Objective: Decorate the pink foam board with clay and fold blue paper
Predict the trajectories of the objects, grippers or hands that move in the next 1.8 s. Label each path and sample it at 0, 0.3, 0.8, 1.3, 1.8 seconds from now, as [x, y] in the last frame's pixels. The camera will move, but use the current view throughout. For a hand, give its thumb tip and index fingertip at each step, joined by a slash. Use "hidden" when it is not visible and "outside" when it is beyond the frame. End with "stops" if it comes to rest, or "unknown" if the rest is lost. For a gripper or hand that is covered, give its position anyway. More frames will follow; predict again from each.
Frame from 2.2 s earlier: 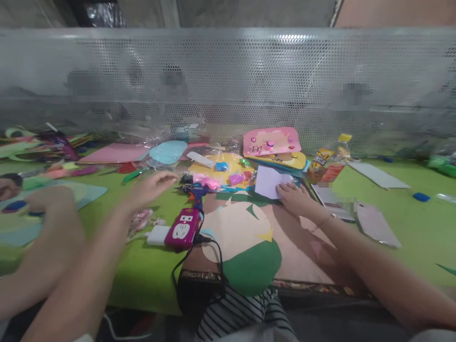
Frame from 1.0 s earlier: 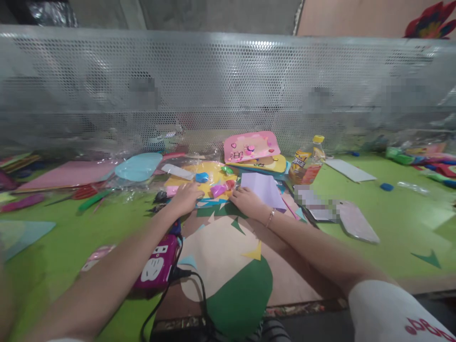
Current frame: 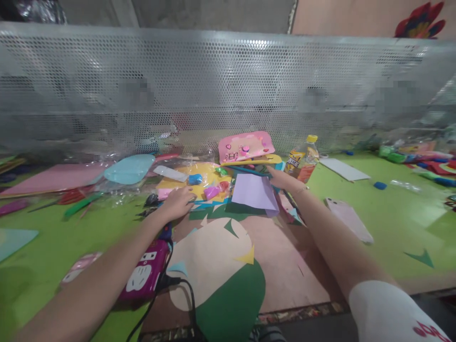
left hand: [193, 202]/[195, 201] [193, 203]/[195, 202] [194, 203]/[193, 201] [195, 205]/[192, 200] [185, 197]/[184, 193]
right hand: [269, 180]/[265, 172] [273, 179]/[266, 166] [272, 177]/[266, 166] [227, 202]/[225, 202] [219, 202]/[215, 200]

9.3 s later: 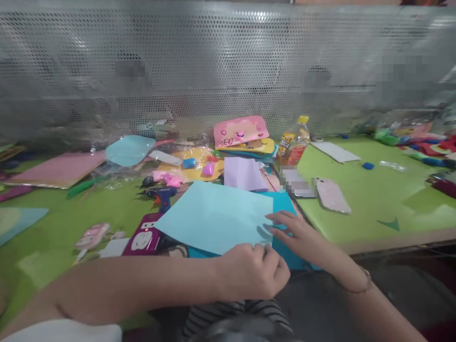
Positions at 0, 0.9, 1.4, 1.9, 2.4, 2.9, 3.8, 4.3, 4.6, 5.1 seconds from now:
light blue paper sheet: [219, 217] [230, 227] [176, 217] [78, 198] [215, 146] [234, 206] [232, 222] stops
dark blue paper sheet: [284, 233] [295, 255] [232, 207] [78, 90] [240, 106] [205, 250] [213, 260] stops
purple paper sheet: [244, 174] [243, 175] [296, 138] [249, 199] [253, 197] hidden hidden hidden hidden hidden
left hand: [272, 268]/[276, 260] [247, 268]/[258, 251] unknown
right hand: [274, 227]/[267, 217] [263, 191]/[257, 177] [306, 158]/[299, 150] [264, 221]/[259, 195] [251, 222]/[247, 200] unknown

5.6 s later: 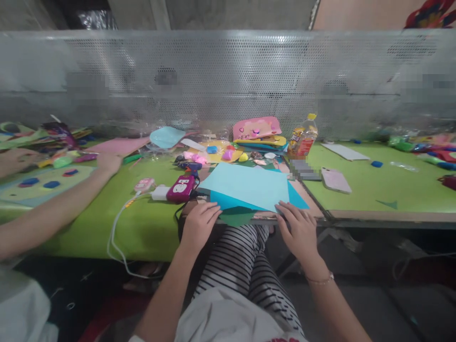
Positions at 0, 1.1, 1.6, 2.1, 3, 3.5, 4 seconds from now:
light blue paper sheet: [247, 185] [249, 190] [268, 193] [259, 191] [265, 163] [255, 174] [249, 168]
dark blue paper sheet: [232, 202] [240, 211] [255, 201] stops
left hand: [220, 211]/[221, 209] [207, 216]/[216, 213] [206, 218]/[213, 215] [210, 204]/[211, 196] [243, 154]/[243, 161] [244, 163]/[248, 167] [238, 161]/[240, 163]
right hand: [279, 216]/[276, 207] [291, 221]/[282, 214] [315, 227]/[305, 221] [320, 211]/[315, 203] [279, 137]/[277, 137] [252, 176]/[243, 178] [256, 163]/[260, 151]

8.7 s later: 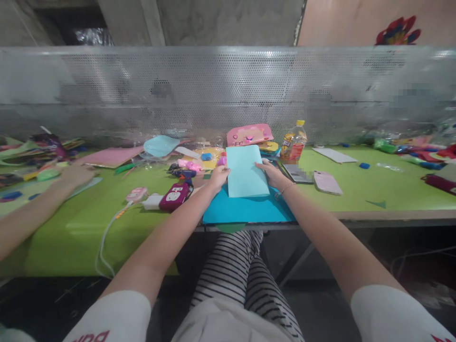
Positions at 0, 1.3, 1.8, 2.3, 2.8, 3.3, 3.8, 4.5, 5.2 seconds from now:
right hand: [253, 165]/[255, 162] [255, 167]/[255, 165] [253, 167]/[254, 165] [253, 170]/[253, 166] [255, 165]/[256, 165] [255, 166]/[261, 167] [259, 158]/[261, 164] [267, 155]/[265, 157] [262, 158]/[262, 162]

